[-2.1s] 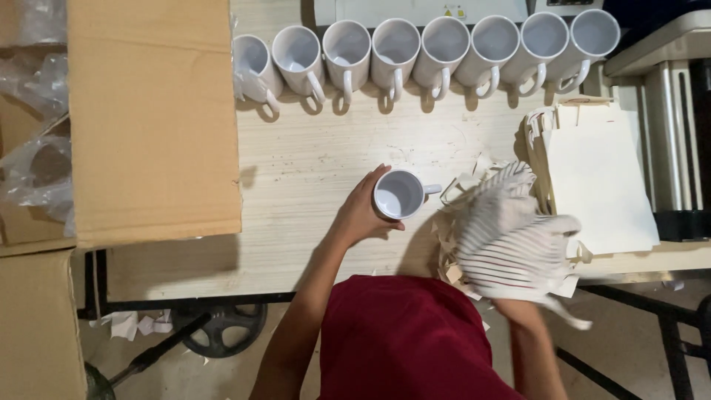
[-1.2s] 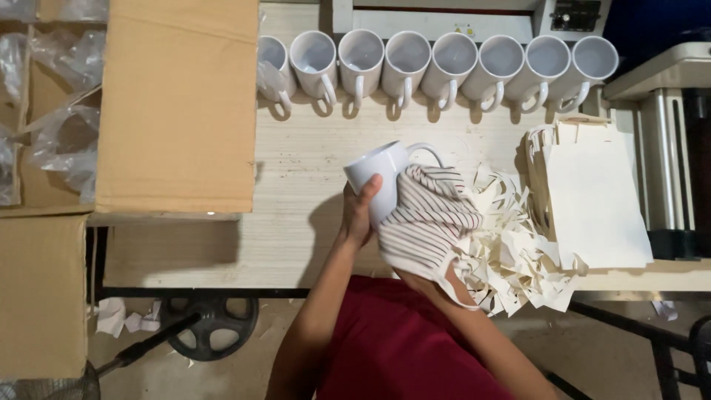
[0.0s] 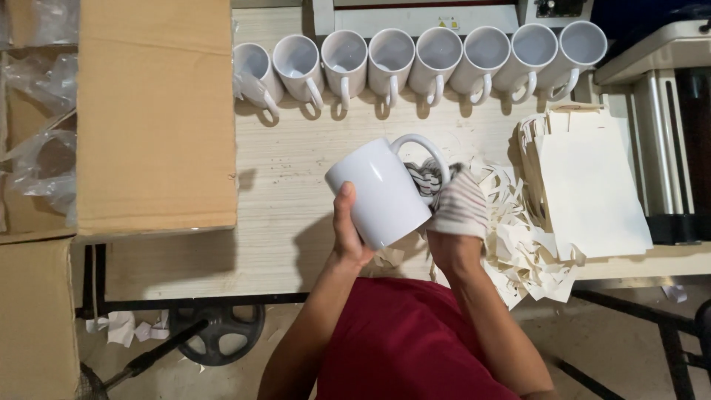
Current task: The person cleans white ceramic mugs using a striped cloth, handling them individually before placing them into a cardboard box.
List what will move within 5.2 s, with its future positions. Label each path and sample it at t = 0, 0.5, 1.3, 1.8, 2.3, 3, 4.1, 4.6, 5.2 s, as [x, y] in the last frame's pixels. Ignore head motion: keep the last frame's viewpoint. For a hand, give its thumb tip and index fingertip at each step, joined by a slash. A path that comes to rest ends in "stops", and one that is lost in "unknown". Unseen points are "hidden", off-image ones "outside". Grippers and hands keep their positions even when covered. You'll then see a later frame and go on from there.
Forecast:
white ceramic mug: [378, 193] [393, 200] [330, 196] [347, 195] [344, 197] [363, 196] [383, 167] [360, 180] [360, 181]
striped cloth: [452, 200] [457, 185] [380, 248] [449, 217] [484, 175] [443, 203] [444, 226] [410, 216] [394, 225]
left hand: [347, 191]/[382, 175] [421, 223]/[374, 166] [358, 220]/[303, 171] [365, 217]/[323, 169] [357, 230]/[329, 161] [392, 238]/[341, 164] [335, 172]/[367, 159] [324, 173]/[362, 135] [336, 172]/[342, 134]
right hand: [442, 196]/[438, 186] [421, 185]/[419, 180] [391, 258]/[386, 249] [455, 234]/[453, 216] [456, 189]/[460, 166] [425, 200]/[422, 194] [397, 229]/[396, 220] [381, 239]/[378, 230] [374, 256]/[372, 239]

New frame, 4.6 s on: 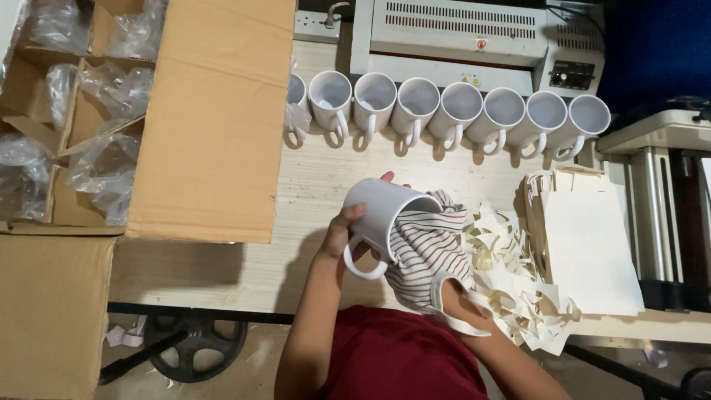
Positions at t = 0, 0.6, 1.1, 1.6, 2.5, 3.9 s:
white ceramic mug: [388, 217] [387, 216] [380, 198] [384, 195] [383, 190] [400, 212]
striped cloth: [430, 256] [416, 263] [408, 249] [415, 233] [407, 223] [407, 260]
left hand: [359, 208]/[392, 174] [368, 207]/[371, 170] [333, 194]/[380, 175] [349, 181]/[374, 176] [350, 184]/[379, 186] [375, 204]/[388, 190]
right hand: [400, 274]/[398, 265] [394, 290]/[392, 274] [390, 254]/[380, 245] [394, 246]/[384, 238] [392, 226]/[381, 222] [395, 304]/[382, 250]

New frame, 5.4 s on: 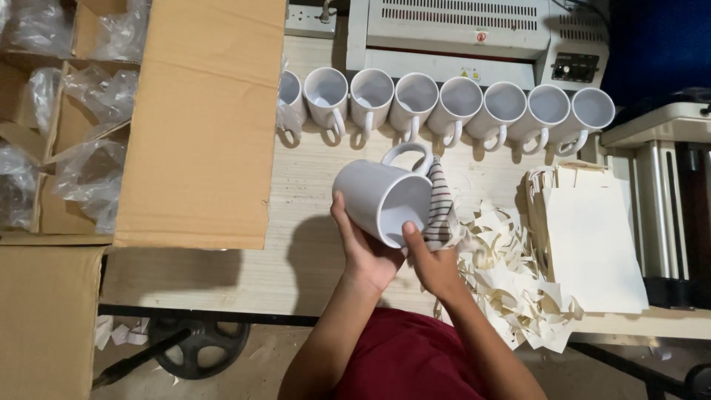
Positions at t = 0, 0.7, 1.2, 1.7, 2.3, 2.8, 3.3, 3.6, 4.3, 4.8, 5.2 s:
white ceramic mug: [384, 202] [393, 228] [396, 221] [396, 223] [393, 229] [389, 219] [384, 223] [380, 220] [382, 224] [407, 258] [385, 247]
striped cloth: [441, 209] [426, 228] [431, 227] [396, 271] [385, 283] [411, 262] [431, 232] [433, 244] [436, 235] [454, 215] [452, 240]
left hand: [331, 196]/[376, 181] [364, 211]/[397, 214] [374, 210]/[388, 226] [377, 221]/[387, 215] [372, 229]/[387, 212] [362, 214]/[383, 208] [347, 209]/[392, 205] [343, 205]/[387, 198] [351, 219]/[377, 210] [376, 251]/[402, 232] [349, 222]/[413, 220]
right hand: [405, 233]/[410, 231] [386, 256]/[404, 221] [407, 259]/[402, 251] [396, 246]/[389, 241] [404, 248]/[385, 234] [426, 267]/[399, 252] [441, 259]/[431, 236] [430, 280]/[425, 252] [440, 267]/[432, 239] [507, 224]/[460, 199] [484, 273]/[444, 229]

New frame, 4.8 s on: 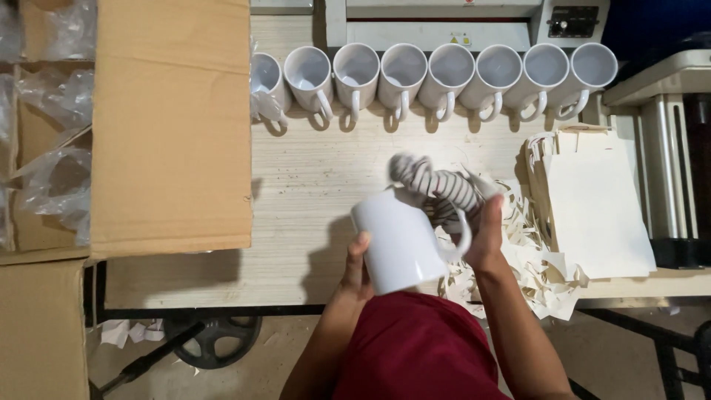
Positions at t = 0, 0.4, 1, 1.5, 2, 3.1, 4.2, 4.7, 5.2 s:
white ceramic mug: [398, 240] [371, 232] [374, 229] [397, 238] [391, 223] [394, 227] [387, 216] [375, 201] [367, 196]
striped cloth: [442, 192] [440, 219] [477, 200] [457, 192] [453, 187] [442, 187] [462, 213] [408, 274] [392, 261]
left hand: [363, 237]/[392, 213] [332, 210]/[398, 202] [338, 206]/[412, 198] [358, 210]/[411, 200] [348, 206]/[397, 198] [363, 219]/[390, 211] [340, 202]/[388, 194] [350, 206]/[352, 184] [339, 192]/[348, 172]
right hand: [497, 197]/[449, 174] [474, 251]/[432, 208] [457, 228]/[462, 205] [434, 201]/[456, 180] [434, 195]/[452, 176] [420, 211]/[439, 183] [380, 244]/[387, 204] [390, 286]/[384, 256] [381, 306]/[375, 291]

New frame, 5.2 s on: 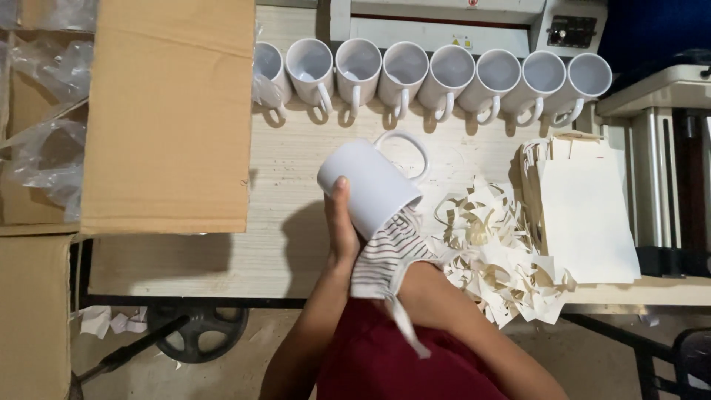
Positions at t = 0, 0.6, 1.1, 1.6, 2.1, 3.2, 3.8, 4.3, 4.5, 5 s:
white ceramic mug: [369, 190] [381, 197] [370, 184] [387, 197] [391, 199] [377, 202] [350, 187] [357, 203] [385, 217] [433, 239]
striped cloth: [391, 256] [382, 275] [397, 228] [395, 250] [396, 262] [407, 226] [376, 240] [413, 233] [426, 220] [405, 302]
left hand: [342, 183]/[351, 166] [357, 192]/[363, 176] [343, 175]/[355, 168] [374, 189]/[358, 175] [368, 189]/[377, 190] [361, 194]/[354, 183] [316, 176]/[340, 173] [314, 184]/[366, 188] [333, 206]/[368, 203] [378, 246]/[390, 202]
right hand: [378, 300]/[372, 285] [410, 196]/[383, 191] [392, 236]/[382, 228] [384, 205]/[378, 196] [384, 207]/[381, 200] [373, 232]/[368, 214] [378, 256]/[372, 240] [401, 248]/[408, 223] [388, 249]/[398, 218] [425, 227]/[439, 200]

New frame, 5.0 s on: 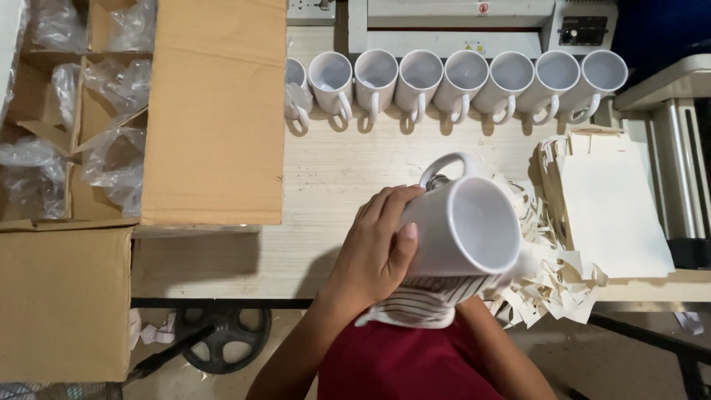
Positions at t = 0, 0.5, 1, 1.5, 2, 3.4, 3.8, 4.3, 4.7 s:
white ceramic mug: [458, 228] [437, 219] [423, 209] [420, 194] [430, 201] [411, 188] [397, 193] [395, 202] [397, 199]
striped cloth: [431, 296] [454, 271] [451, 225] [440, 226] [453, 246] [436, 204] [421, 253] [420, 242] [417, 233]
left hand: [411, 224]/[418, 190] [383, 203]/[411, 199] [401, 203]/[400, 173] [395, 193]/[386, 162] [395, 189]/[387, 165] [374, 180]/[376, 183] [355, 172]/[359, 185] [359, 188]/[366, 194] [361, 181]/[368, 187]
right hand: [447, 222]/[460, 196] [432, 241]/[452, 203] [440, 225]/[434, 207] [424, 229]/[425, 209] [466, 195]/[455, 187] [448, 171]/[427, 160] [451, 229]/[426, 234] [436, 222]/[426, 237] [408, 244]/[416, 248]

